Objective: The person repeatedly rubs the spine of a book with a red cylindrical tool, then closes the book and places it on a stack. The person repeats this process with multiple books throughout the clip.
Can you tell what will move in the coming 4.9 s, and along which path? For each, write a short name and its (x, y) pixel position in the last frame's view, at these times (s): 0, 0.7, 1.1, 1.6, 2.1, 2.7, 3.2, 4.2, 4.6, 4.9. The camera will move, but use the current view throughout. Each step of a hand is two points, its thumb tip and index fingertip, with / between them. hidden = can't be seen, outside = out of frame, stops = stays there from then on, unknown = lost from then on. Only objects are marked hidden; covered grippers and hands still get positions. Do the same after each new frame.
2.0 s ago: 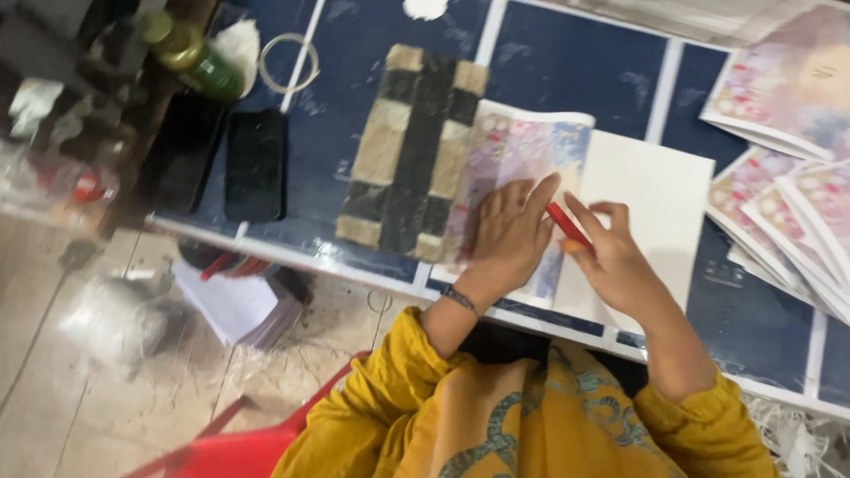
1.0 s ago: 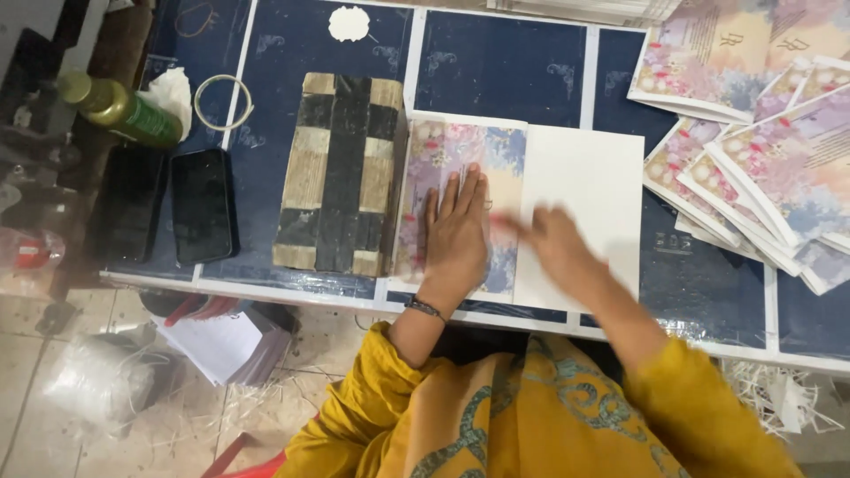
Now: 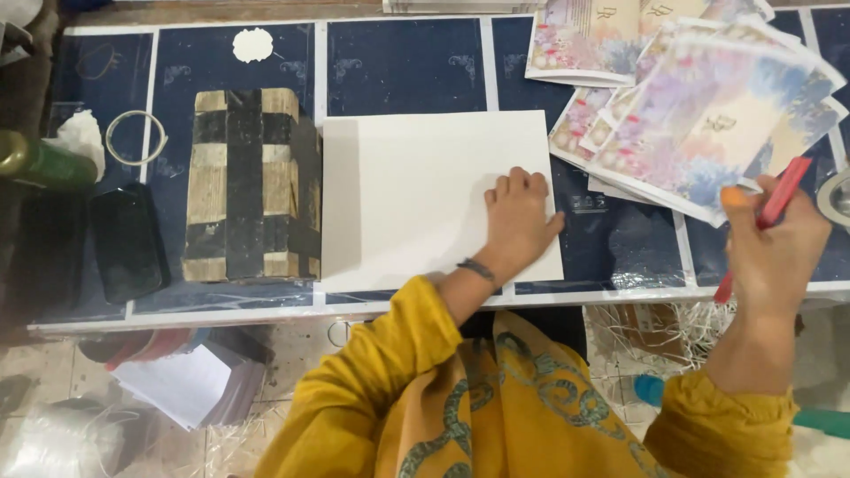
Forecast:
red cylindrical tool: (768, 219) (581, 205) (435, 210) (475, 236) (475, 240) (440, 190) (475, 171) (526, 225) stops
floral printed card: (697, 126) (534, 137) stops
floral printed card: (436, 202) (430, 195) (384, 190) (357, 193) (366, 198) (361, 201) (375, 202) (385, 203) stops
left hand: (563, 215)/(539, 192) (497, 209)/(509, 179) (372, 221)/(370, 190) (398, 204)/(393, 171) (399, 199)/(395, 178) (405, 194)/(402, 169) (404, 217)/(404, 171) (132, 343)/(189, 322) (154, 235)/(99, 237) (84, 237)/(55, 243)
right hand: (734, 193)/(754, 178) (553, 215)/(573, 218) (402, 229)/(405, 182) (409, 229)/(395, 196) (402, 222)/(391, 187) (456, 210)/(433, 180) (448, 169)/(419, 161) (494, 233)/(516, 206) (502, 223)/(516, 210) (506, 222)/(524, 217)

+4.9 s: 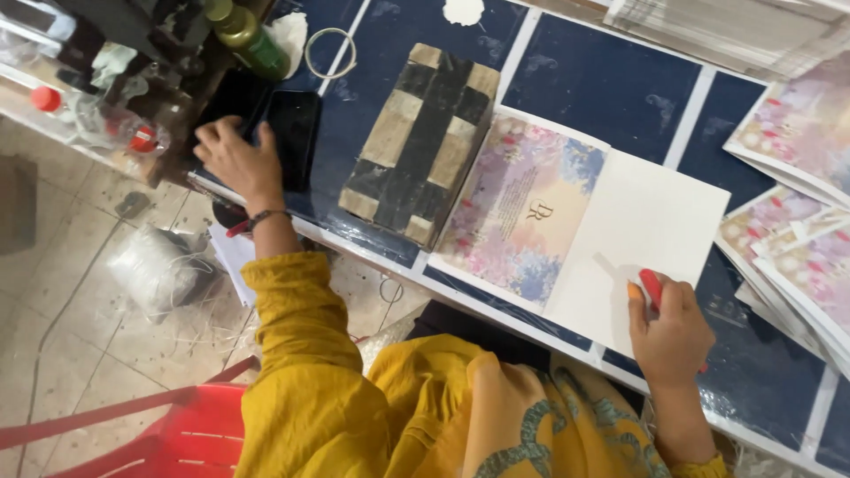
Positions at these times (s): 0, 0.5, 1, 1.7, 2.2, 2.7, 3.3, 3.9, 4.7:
red cylindrical tool: (659, 296) (656, 291) (658, 296) (668, 311) (674, 286) (687, 301) (702, 317) (700, 311) (701, 304)
floral printed card: (523, 210) (523, 210) (523, 210) (524, 211) (637, 192) (716, 213) outside stops
floral printed card: (640, 246) (640, 246) (640, 246) (640, 246) (640, 246) (640, 246) (640, 246) (576, 230) (582, 230)
left hand: (261, 126)/(239, 122) (257, 137)/(200, 127) (257, 135)/(212, 124) (548, 241)/(559, 229) (561, 247)/(571, 237) (611, 286)/(627, 272) (608, 295)/(623, 268) (608, 292)/(626, 268) (615, 288)/(632, 266)
right hand: (635, 286)/(657, 290) (638, 286)/(655, 289) (638, 289)/(654, 284) (621, 286)/(631, 270) (643, 273)/(658, 280) (760, 324)/(772, 317) (642, 312)/(684, 327) (640, 309)/(718, 301) (641, 307)/(710, 308)

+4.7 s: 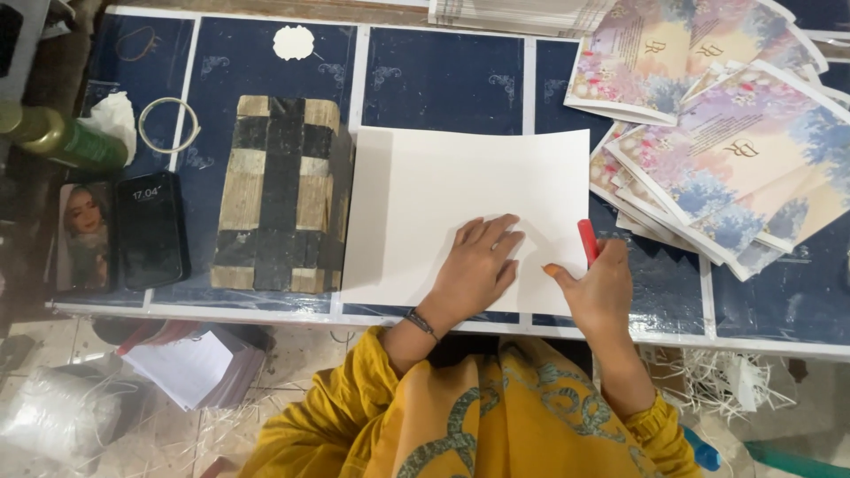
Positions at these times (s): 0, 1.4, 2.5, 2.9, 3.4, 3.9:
red cylindrical tool: (590, 247) (487, 264) (450, 228) (498, 263) (508, 262) (498, 301)
floral printed card: (467, 219) (452, 213) (412, 215) (395, 213) (403, 219) (405, 213)
left hand: (513, 262)/(520, 236) (478, 246)/(473, 234) (385, 255)/(361, 201) (426, 233)/(424, 198) (423, 215)/(421, 195) (444, 223)/(447, 183)
right hand: (545, 268)/(599, 248) (456, 291)/(468, 225) (422, 246)/(428, 192) (420, 242)/(409, 201) (422, 240)/(428, 214) (506, 298)/(454, 279)

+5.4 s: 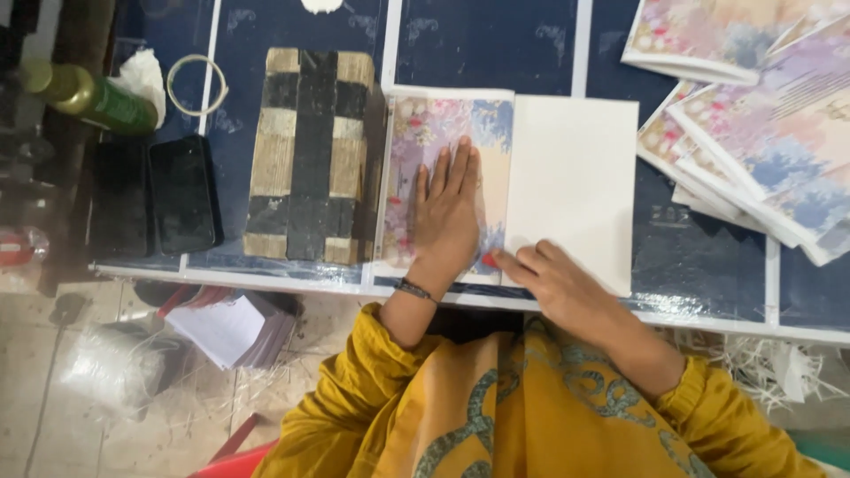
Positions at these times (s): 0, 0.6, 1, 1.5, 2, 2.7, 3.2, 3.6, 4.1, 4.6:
red cylindrical tool: (518, 268) (561, 245) (634, 241) outside (635, 259) (709, 239) (705, 266) (667, 251) (650, 233) (639, 226)
floral printed card: (445, 183) (443, 181) (541, 158) (847, 141) (779, 136) (769, 120) (774, 104) stops
floral printed card: (571, 189) (571, 189) (571, 189) (571, 189) (571, 189) (571, 189) (571, 189) (524, 192) (514, 195) (498, 194)
left hand: (468, 205)/(476, 154) (463, 200)/(469, 158) (448, 187)/(453, 167) (630, 223)/(626, 204) (507, 193)/(510, 177) (611, 296)/(650, 273) (610, 299)/(643, 263) (618, 293)/(629, 260) (497, 250)/(505, 239) (493, 250)/(496, 242)
right hand: (523, 275)/(492, 252) (531, 237)/(532, 218) (590, 228)/(602, 228) (828, 257)/(840, 246) (599, 268)/(620, 251) (679, 222)/(676, 197) (675, 244)/(669, 227) (631, 236)/(637, 220) (610, 245)/(630, 225) (604, 246)/(637, 232)

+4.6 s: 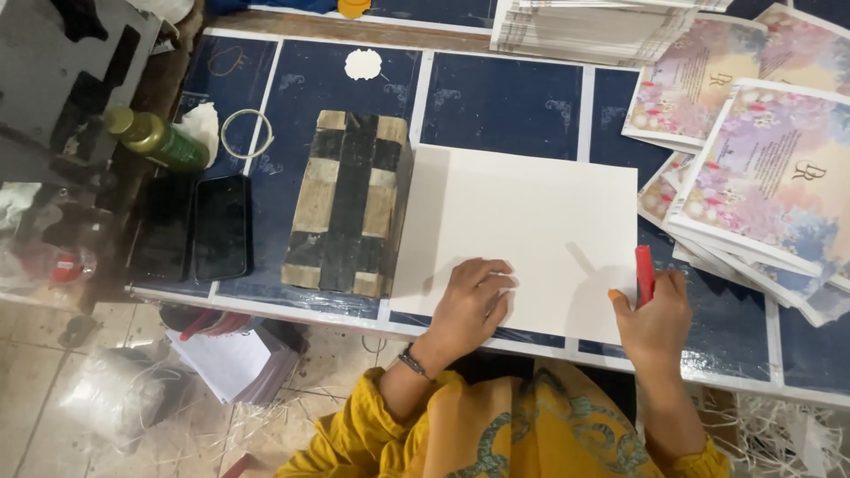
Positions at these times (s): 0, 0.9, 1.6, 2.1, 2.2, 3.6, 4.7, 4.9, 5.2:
red cylindrical tool: (645, 279) (531, 253) (513, 270) (533, 241) (562, 231) (519, 299) (798, 348) (756, 328) (751, 325)
floral printed card: (515, 242) (482, 228) (461, 235) (464, 232) (463, 235) (454, 229) (835, 215) (818, 219) (818, 219)
left hand: (509, 293)/(512, 286) (453, 257)/(428, 212) (462, 247)/(482, 215) (510, 261)/(499, 212) (510, 259)/(502, 213) (482, 242)/(489, 227) (639, 276)/(643, 267) (642, 277)/(649, 261) (638, 278)/(648, 279)
right hand: (612, 296)/(643, 285) (498, 273)/(508, 223) (479, 273)/(478, 229) (533, 259)/(530, 220) (559, 250)/(557, 214) (490, 278)/(498, 275) (768, 315)/(771, 293) (724, 300)/(723, 282) (717, 296)/(716, 274)

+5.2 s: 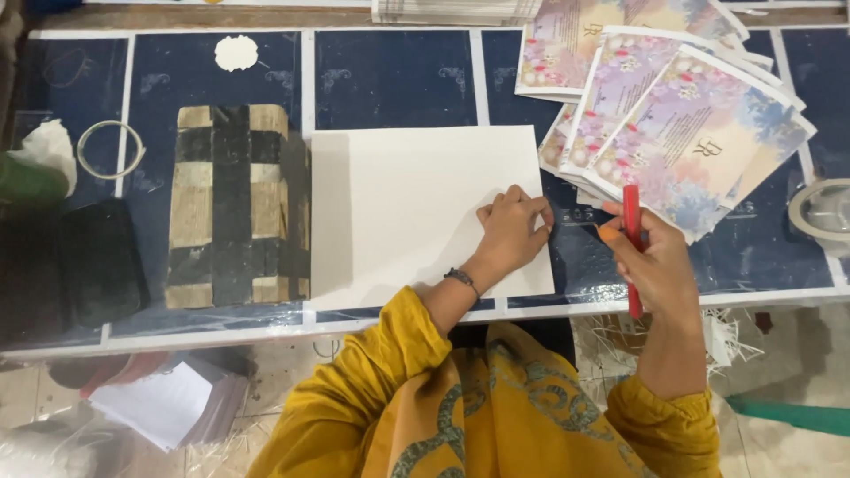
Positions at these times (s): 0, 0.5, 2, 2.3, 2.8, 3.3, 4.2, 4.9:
red cylindrical tool: (634, 248) (497, 226) (468, 287) (459, 155) (470, 317) (513, 245) (661, 267) (652, 264)
floral printed card: (428, 215) (417, 209) (367, 215) (369, 218) (369, 218) (446, 170) (737, 103) (737, 103)
left hand: (542, 227)/(550, 225) (415, 232)/(434, 202) (398, 231)/(398, 188) (394, 235)/(394, 188) (395, 236)/(394, 192) (401, 209)/(404, 192) (544, 235)/(544, 211) (543, 228)/(544, 221)
right hand: (602, 229)/(601, 209) (470, 248)/(480, 213) (452, 294)/(421, 279) (433, 144)/(410, 135) (442, 326)/(418, 312) (479, 237)/(494, 250) (630, 239)/(633, 229) (622, 239)/(618, 225)

